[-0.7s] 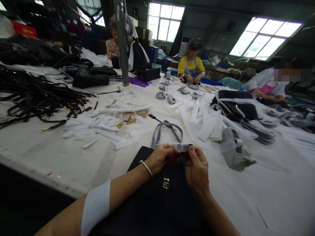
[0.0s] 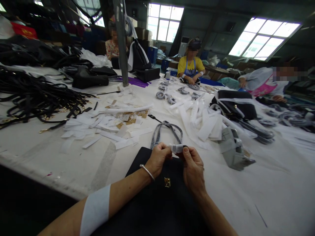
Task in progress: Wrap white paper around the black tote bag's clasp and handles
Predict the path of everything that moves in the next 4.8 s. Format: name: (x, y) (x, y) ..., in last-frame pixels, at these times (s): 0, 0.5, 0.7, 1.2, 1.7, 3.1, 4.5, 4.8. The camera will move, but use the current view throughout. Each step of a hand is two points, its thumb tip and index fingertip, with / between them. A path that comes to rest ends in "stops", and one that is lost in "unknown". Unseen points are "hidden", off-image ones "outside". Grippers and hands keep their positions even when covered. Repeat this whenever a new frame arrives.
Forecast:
white paper sleeve: (177, 149) (176, 149) (179, 148) (177, 149) (179, 151) (178, 150) (163, 135) (163, 136)
left hand: (173, 151)/(167, 150) (174, 153)/(171, 148) (174, 151)/(173, 149) (178, 152)/(177, 154) (176, 154)/(171, 155) (171, 148)/(172, 148) (166, 133)/(167, 136) (167, 132)/(166, 135)
right hand: (185, 149)/(182, 150) (186, 148)/(183, 150) (189, 147)/(187, 149) (188, 149)/(187, 150) (192, 146)/(189, 149) (190, 149)/(188, 148) (166, 142)/(162, 142) (168, 140)/(165, 142)

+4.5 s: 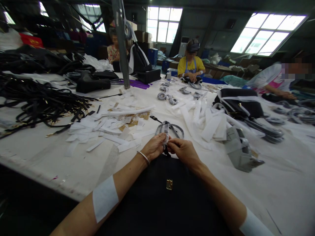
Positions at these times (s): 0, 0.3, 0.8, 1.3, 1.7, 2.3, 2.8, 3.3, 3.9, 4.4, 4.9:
white paper sleeve: (165, 136) (166, 137) (166, 140) (176, 139) (177, 138) (179, 140) (174, 138) (173, 139) (176, 138) (180, 138) (182, 137)
left hand: (168, 134)/(169, 138) (169, 134)/(168, 137) (170, 135)/(169, 140) (176, 138)/(176, 145) (178, 146)/(175, 150) (179, 147)/(178, 150) (175, 142)/(175, 147) (174, 145)/(174, 148) (173, 145)/(173, 144) (177, 143)/(176, 148) (176, 147)/(178, 144)
right hand: (169, 143)/(165, 144) (171, 142)/(168, 144) (170, 149)/(170, 154) (177, 129)/(175, 135) (183, 132)/(183, 132) (183, 135)/(184, 136) (176, 143)/(175, 143) (177, 144)/(175, 146) (182, 136)/(178, 140) (185, 127)/(179, 131) (188, 124)/(181, 128)

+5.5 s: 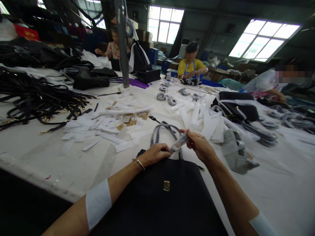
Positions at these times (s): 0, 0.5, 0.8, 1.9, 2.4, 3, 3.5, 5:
white paper sleeve: (179, 142) (180, 142) (181, 141) (181, 142) (180, 141) (177, 144) (175, 147) (168, 168)
left hand: (172, 155)/(171, 155) (171, 150)/(170, 152) (170, 149)/(169, 150) (167, 148)/(166, 149) (177, 150)/(177, 151) (172, 151)/(172, 148) (166, 150)/(166, 152) (161, 186)/(167, 185)
right hand: (187, 129)/(181, 132) (188, 133)/(186, 135) (191, 133)/(188, 136) (197, 138)/(193, 136) (193, 135)/(188, 133) (196, 135)/(192, 133) (197, 130)/(195, 130) (171, 216)/(168, 216)

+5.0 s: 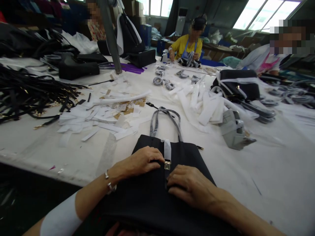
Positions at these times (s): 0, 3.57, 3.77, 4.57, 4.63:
black tote bag: (166, 180) (180, 165) (183, 162) (183, 164) (181, 169)
left hand: (161, 166)/(167, 165) (136, 174)/(138, 157) (142, 175)/(142, 156) (147, 152)/(148, 151) (143, 159)/(147, 157)

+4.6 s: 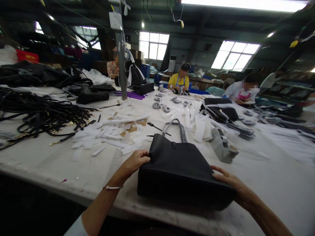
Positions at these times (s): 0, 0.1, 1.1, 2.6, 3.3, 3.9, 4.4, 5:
black tote bag: (181, 172) (180, 176) (169, 175) (167, 161) (164, 158) (165, 155) stops
left hand: (152, 160)/(152, 161) (149, 166)/(152, 165) (160, 140)/(155, 138) (162, 130)/(161, 127) (158, 132)/(159, 133) (161, 125)/(165, 123) (162, 124)/(164, 123) (164, 124)/(162, 126)
right hand: (212, 174)/(206, 169) (211, 181)/(204, 175) (194, 159)/(197, 156) (171, 122)/(170, 121) (171, 121)/(171, 121) (172, 125)/(171, 126) (172, 124)/(171, 123) (168, 125)/(170, 128)

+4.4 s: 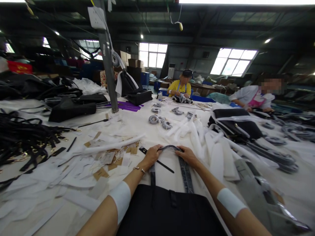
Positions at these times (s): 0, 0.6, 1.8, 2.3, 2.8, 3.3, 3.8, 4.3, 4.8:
black tote bag: (168, 215) (167, 213) (162, 209) (165, 198) (155, 187) (169, 197) (174, 209) (168, 206) (165, 204)
coiled paper-wrapped strap: (165, 123) (165, 123) (165, 123) (165, 123) (164, 124) (173, 122) (169, 165) (167, 162) (150, 162)
left hand: (161, 150)/(164, 148) (163, 151)/(161, 153) (159, 152)/(161, 150) (159, 155)/(161, 155) (158, 154)/(161, 155) (159, 153)/(161, 156) (160, 153)/(161, 155) (160, 154)/(163, 155) (167, 158)/(165, 155)
right hand: (176, 151)/(174, 148) (170, 153)/(172, 157) (164, 152)/(163, 153) (164, 148)/(166, 151) (163, 131)/(166, 126) (171, 129)/(173, 125) (177, 160)/(173, 155) (168, 156)/(165, 149) (168, 159)/(166, 156)

